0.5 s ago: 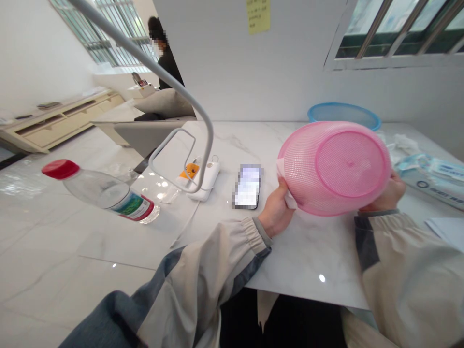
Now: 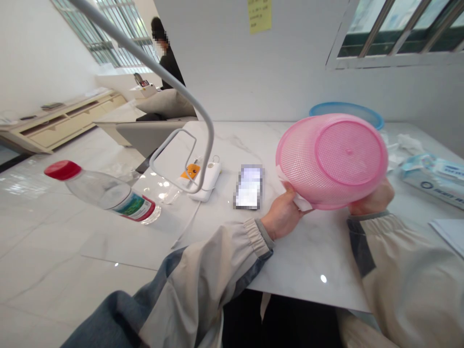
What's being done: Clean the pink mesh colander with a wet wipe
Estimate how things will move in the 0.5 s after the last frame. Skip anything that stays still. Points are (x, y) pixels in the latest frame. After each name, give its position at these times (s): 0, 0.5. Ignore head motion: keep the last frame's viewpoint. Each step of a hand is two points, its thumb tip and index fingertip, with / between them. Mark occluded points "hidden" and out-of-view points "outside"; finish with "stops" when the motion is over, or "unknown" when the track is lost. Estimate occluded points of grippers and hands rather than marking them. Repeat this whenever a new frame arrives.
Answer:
pink mesh colander: (331, 160) (333, 187)
white wet wipe: (298, 199) (282, 196)
left hand: (291, 177)/(313, 177) (277, 172)/(295, 179)

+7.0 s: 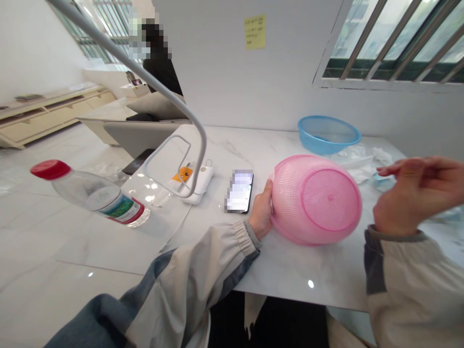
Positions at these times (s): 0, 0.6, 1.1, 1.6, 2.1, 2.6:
pink mesh colander: (316, 199) (318, 202) (318, 199) (323, 189) (325, 189) (319, 190)
right hand: (396, 159)/(408, 166) (349, 169)/(342, 178) unknown

